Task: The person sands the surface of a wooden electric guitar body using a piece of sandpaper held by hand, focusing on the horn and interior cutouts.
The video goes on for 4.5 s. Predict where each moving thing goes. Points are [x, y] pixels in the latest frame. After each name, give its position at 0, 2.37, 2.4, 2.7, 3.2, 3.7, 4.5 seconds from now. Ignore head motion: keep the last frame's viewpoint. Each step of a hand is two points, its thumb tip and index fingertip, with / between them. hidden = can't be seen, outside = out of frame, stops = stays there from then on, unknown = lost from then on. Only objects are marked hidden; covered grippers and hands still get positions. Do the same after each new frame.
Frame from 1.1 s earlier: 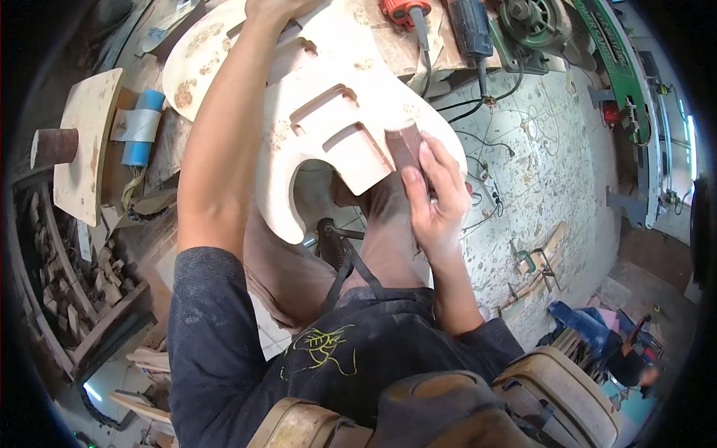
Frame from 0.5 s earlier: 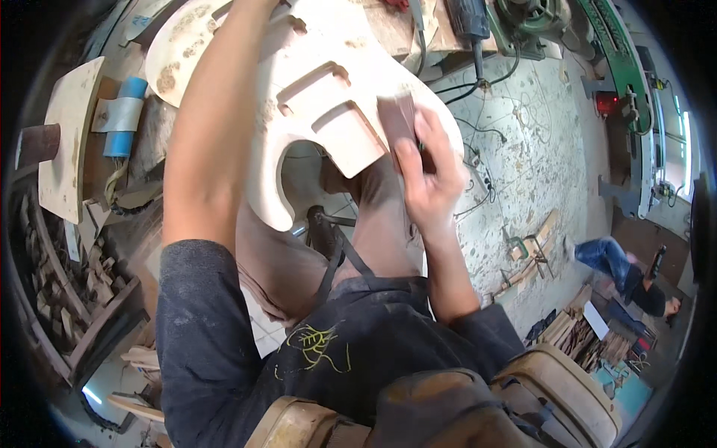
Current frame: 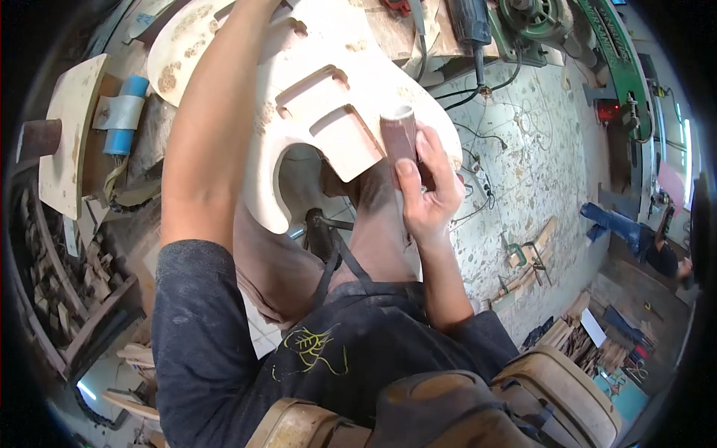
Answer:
white tube wrapped in brown sandpaper: [403, 143] [421, 191] [421, 184] [407, 150] [408, 151] [406, 143] [403, 147]
right hand: [403, 165]/[420, 140] [410, 200]/[429, 178] [413, 196]/[432, 175] [402, 156]/[421, 136] [406, 151]/[424, 132] [404, 140]/[424, 119] [397, 144]/[410, 122]

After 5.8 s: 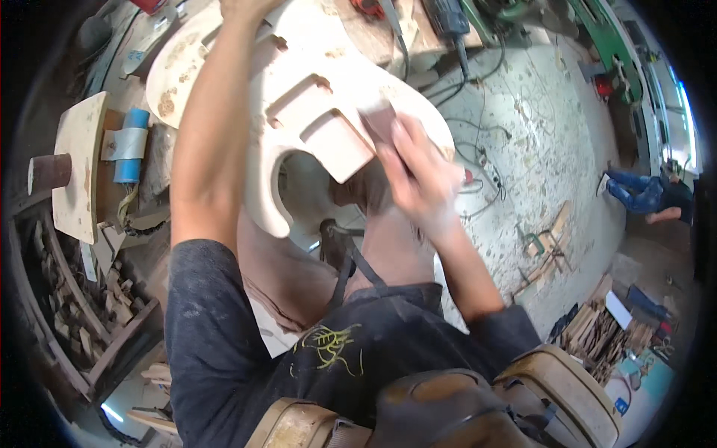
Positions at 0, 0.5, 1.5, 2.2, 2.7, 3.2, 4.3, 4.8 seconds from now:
white tube wrapped in brown sandpaper: [385, 134] [421, 171] [393, 136] [385, 103] [380, 96] [426, 152] [399, 115] [401, 106]
right hand: [385, 141]/[393, 115] [417, 190]/[436, 167] [391, 145]/[401, 125] [388, 136]/[396, 114] [385, 122]/[395, 101] [414, 163]/[431, 146] [402, 106]/[415, 93] [401, 105]/[414, 92]

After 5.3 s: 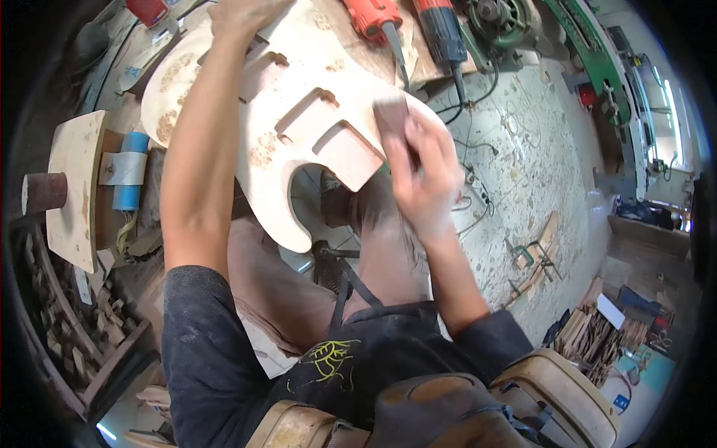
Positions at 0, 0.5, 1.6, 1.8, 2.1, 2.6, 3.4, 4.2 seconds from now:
pale wooden electric guitar body: [286, 90] [288, 91] [287, 91] [283, 91] [292, 89] [284, 90] [271, 88] [270, 86]
white tube wrapped in brown sandpaper: [395, 131] [416, 186] [410, 137] [415, 128] [409, 150] [416, 149] [438, 129] [462, 118]
right hand: [389, 135]/[402, 121] [410, 189]/[426, 177] [404, 139]/[421, 129] [405, 143]/[423, 131] [406, 145]/[425, 135] [422, 142]/[440, 134] [424, 135]/[442, 130] [451, 135]/[469, 132]

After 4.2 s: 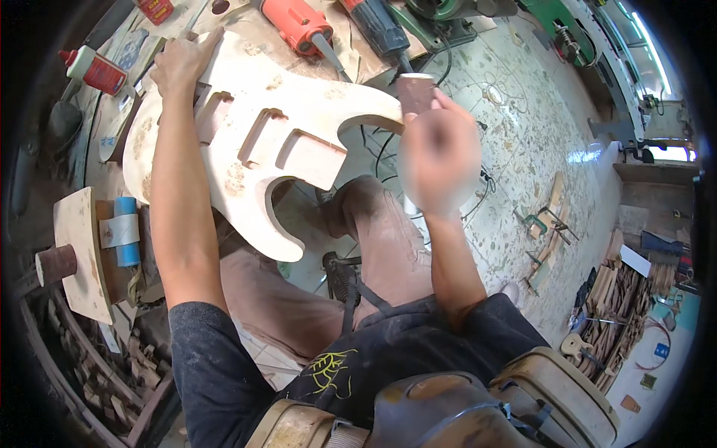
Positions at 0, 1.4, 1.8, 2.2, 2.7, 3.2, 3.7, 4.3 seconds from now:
pale wooden electric guitar body: [237, 121] [230, 124] [233, 125] [238, 122] [230, 126] [230, 177] stops
white tube wrapped in brown sandpaper: [416, 106] [414, 244] [404, 233] [424, 232] [425, 249] [436, 239] [429, 235] [437, 228]
left hand: [221, 32]/[190, 35] [229, 39]/[211, 34] [345, 103]/[326, 74] [402, 176]/[392, 178] [361, 93]/[372, 104] [376, 228]/[366, 210] [323, 245]/[298, 231] [337, 261]/[347, 224]
right hand: [409, 126]/[427, 118] [406, 225]/[415, 216] [401, 212]/[402, 206] [424, 211]/[421, 211] [430, 227]/[424, 224] [441, 217]/[435, 211] [436, 220]/[434, 200] [446, 207]/[444, 192]

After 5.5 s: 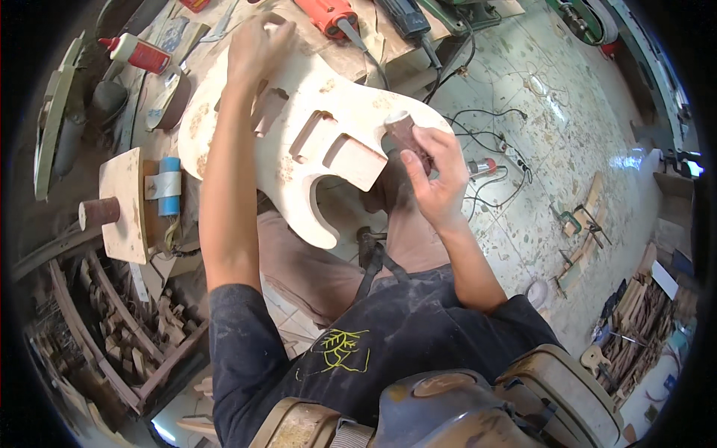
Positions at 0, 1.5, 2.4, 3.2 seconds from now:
pale wooden electric guitar body: [291, 119] [315, 116] [312, 115] [303, 115]
white tube wrapped in brown sandpaper: [410, 146] [408, 132] [403, 118] [392, 115]
right hand: [407, 153]/[417, 130] [408, 138]/[410, 119] [405, 130]/[406, 110] [403, 136]/[403, 116]

